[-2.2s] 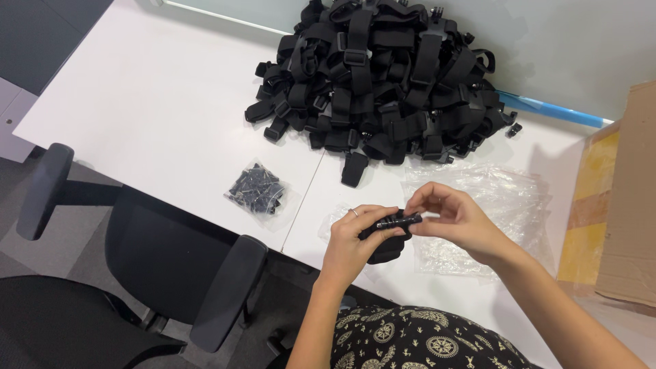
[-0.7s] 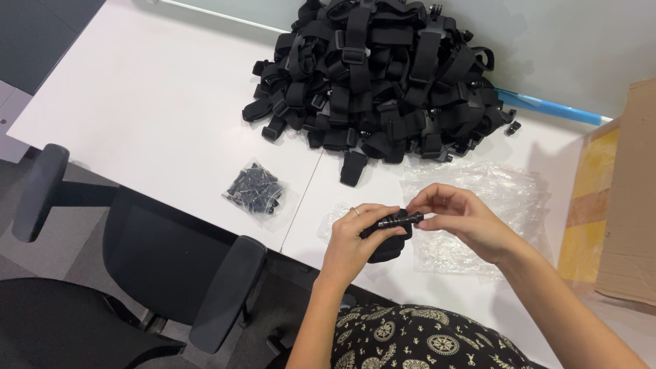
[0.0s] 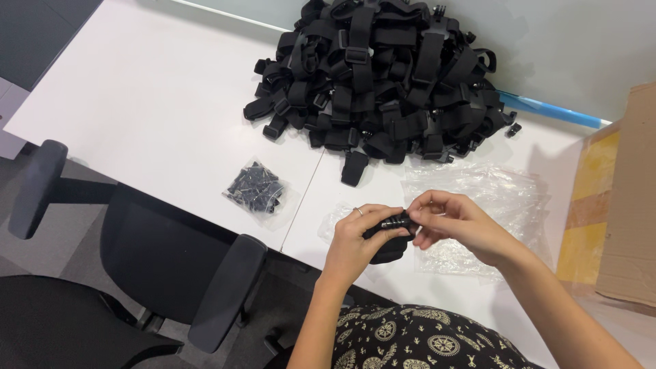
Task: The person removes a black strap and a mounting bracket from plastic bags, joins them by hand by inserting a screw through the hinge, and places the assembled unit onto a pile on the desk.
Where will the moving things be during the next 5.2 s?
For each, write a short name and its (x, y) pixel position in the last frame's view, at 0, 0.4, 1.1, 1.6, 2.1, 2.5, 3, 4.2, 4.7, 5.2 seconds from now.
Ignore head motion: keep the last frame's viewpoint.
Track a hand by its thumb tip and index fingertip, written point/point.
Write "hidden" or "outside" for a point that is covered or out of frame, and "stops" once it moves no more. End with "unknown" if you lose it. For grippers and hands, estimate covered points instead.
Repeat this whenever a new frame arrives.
black head strap with mount: (387, 239) (375, 237) (268, 249) (243, 239) (245, 236) (274, 227) (339, 211) (386, 118) (377, 127) (376, 134)
black thumb screw: (409, 218) (412, 212) (311, 202) (300, 198) hidden hidden hidden hidden hidden hidden
left hand: (403, 232)/(401, 212) (387, 232)/(383, 211) (273, 244)/(262, 228) (249, 235)/(239, 222) (252, 232)/(243, 219) (275, 224)/(267, 207) (341, 214)/(335, 192) (380, 117)/(358, 103) (367, 139)/(343, 117) (349, 169)/(336, 169)
right hand: (416, 214)/(409, 217) (424, 217)/(422, 209) (321, 204)/(321, 200) (304, 196)/(304, 195) (300, 194)/(299, 191) (288, 207)/(283, 214) (343, 212)/(363, 208) (410, 112)/(416, 107) (406, 135)/(411, 132) (399, 207)/(411, 209)

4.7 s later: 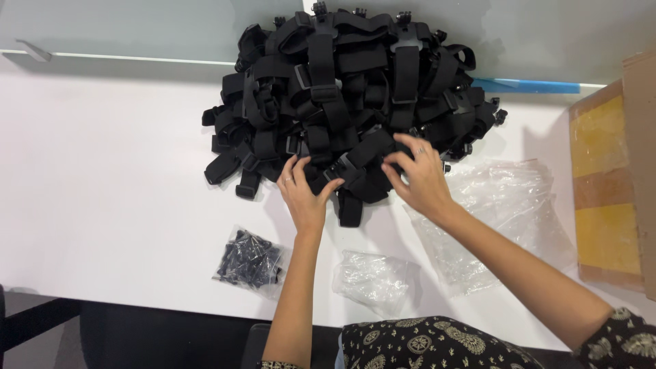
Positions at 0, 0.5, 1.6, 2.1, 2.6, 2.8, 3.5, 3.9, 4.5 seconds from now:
clear plastic bag: (375, 279) (375, 279) (396, 280) (437, 283) (450, 265) (450, 263) (460, 271) (459, 279) (464, 280)
left hand: (341, 180)/(307, 162) (330, 213)/(313, 213) (353, 267)/(360, 270) (388, 267)/(391, 265) (407, 285)/(384, 257) (423, 297)/(400, 267) (424, 293)/(411, 276) (430, 321)/(404, 242) (439, 327)/(410, 241)
right hand: (385, 169)/(390, 164) (396, 244)/(407, 236) (431, 281)/(417, 248) (463, 278)/(449, 266) (484, 249)/(468, 236) (494, 244)/(479, 226) (503, 245)/(487, 220) (499, 251)/(482, 225) (486, 297)/(481, 227)

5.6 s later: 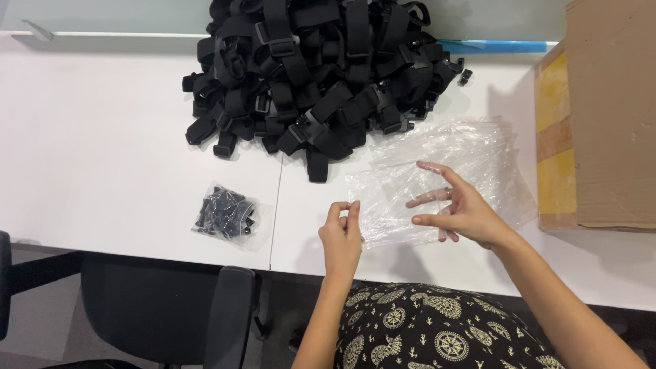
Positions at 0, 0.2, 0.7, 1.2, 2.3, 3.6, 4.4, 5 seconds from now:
clear plastic bag: (395, 207) (391, 232) (407, 232) (459, 198) (459, 186) hidden hidden hidden
left hand: (357, 203)/(356, 210) (369, 211)/(336, 192) (390, 186)/(391, 186) (445, 166)/(443, 168) (441, 157)/(429, 144) outside outside outside
right hand: (416, 222)/(419, 163) (411, 245)/(403, 183) (444, 215)/(437, 197) (507, 157)/(517, 139) (467, 179)/(468, 153) (640, 184)/(627, 140) outside outside

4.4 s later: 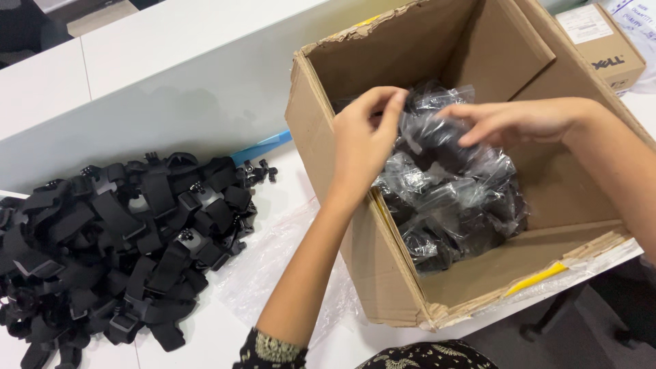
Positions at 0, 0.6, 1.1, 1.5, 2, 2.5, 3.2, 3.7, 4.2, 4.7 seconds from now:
clear plastic bag: (436, 138) (412, 232) outside outside outside outside outside outside outside outside
black head strap with mount: (441, 141) (439, 182) (299, 309) (179, 366) outside outside outside outside outside (235, 365)
left hand: (402, 104)/(402, 97) (355, 217)/(373, 205) (221, 345)/(244, 321) outside/(205, 355) outside outside outside outside outside/(226, 366) outside
right hand: (466, 142)/(434, 127) (492, 154)/(436, 168) (351, 292)/(331, 249) (258, 352)/(252, 310) outside outside (264, 363)/(260, 357) outside outside (242, 355)/(249, 342)

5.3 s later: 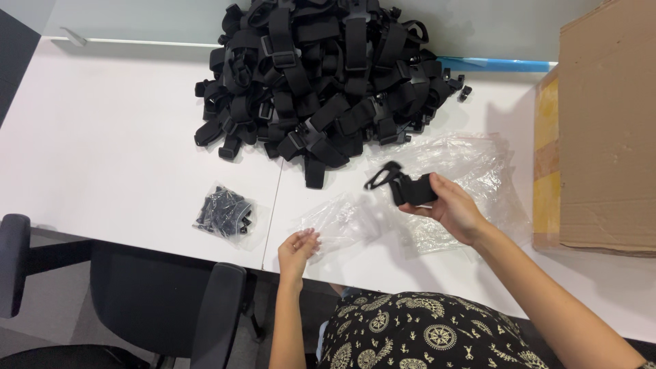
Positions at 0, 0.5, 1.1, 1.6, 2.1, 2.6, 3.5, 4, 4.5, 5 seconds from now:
clear plastic bag: (340, 223) (335, 221) (322, 210) stops
black head strap with mount: (405, 188) (389, 197) (365, 223) (373, 234) (377, 242) (369, 250) (380, 249) (373, 257) (359, 245) (338, 252)
black thumb screw: hidden hidden (385, 191) (394, 210) (398, 219) (398, 243) (387, 218) (383, 222) (370, 211) (365, 222)
left hand: (315, 235)/(313, 230) (332, 208)/(336, 211) (344, 208)/(356, 208) (377, 220)/(375, 211) (378, 222)/(378, 214) (384, 246)/(378, 239) (377, 220)/(377, 211) (369, 225)/(370, 217) (354, 220)/(354, 207) (336, 232)/(337, 217)
right hand: (435, 174)/(416, 186) (435, 167)/(415, 184) (397, 217)/(389, 212) (400, 212)/(396, 212) (404, 223)/(399, 220) (403, 252)/(403, 252) (389, 227)/(382, 214) (384, 230)/(385, 226) (378, 219)/(370, 210) (362, 210)/(365, 218)

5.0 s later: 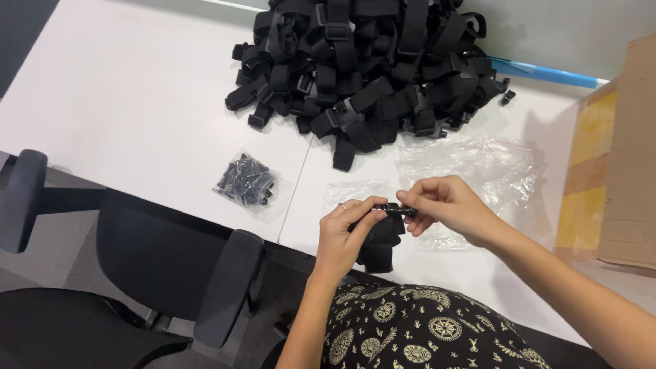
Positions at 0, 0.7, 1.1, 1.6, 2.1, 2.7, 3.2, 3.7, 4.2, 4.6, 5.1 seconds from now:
black head strap with mount: (379, 236) (342, 229) (337, 235) (317, 235) (289, 230) (274, 225) (259, 223) (244, 231) (244, 232) (265, 219) (324, 200)
black thumb screw: (406, 210) (362, 202) (355, 210) (332, 209) (313, 205) (288, 199) (302, 187) (286, 178) hidden hidden hidden
left hand: (381, 215)/(382, 200) (339, 209)/(340, 194) (334, 216)/(335, 203) (312, 217)/(313, 204) (284, 211)/(287, 200) (267, 206)/(271, 197) (248, 206)/(251, 196) (228, 215)/(231, 207) (227, 216)/(231, 209) (238, 203)/(245, 197) (310, 191)/(314, 182)
right hand: (406, 198)/(405, 207) (376, 212)/(377, 203) (364, 211)/(363, 209) (337, 205)/(338, 212) (320, 195)/(319, 200) (308, 199)/(303, 190) (311, 191)/(309, 184) (291, 178)/(292, 176) (281, 176)/(273, 176) (286, 203)/(274, 207) (340, 195)/(336, 178)

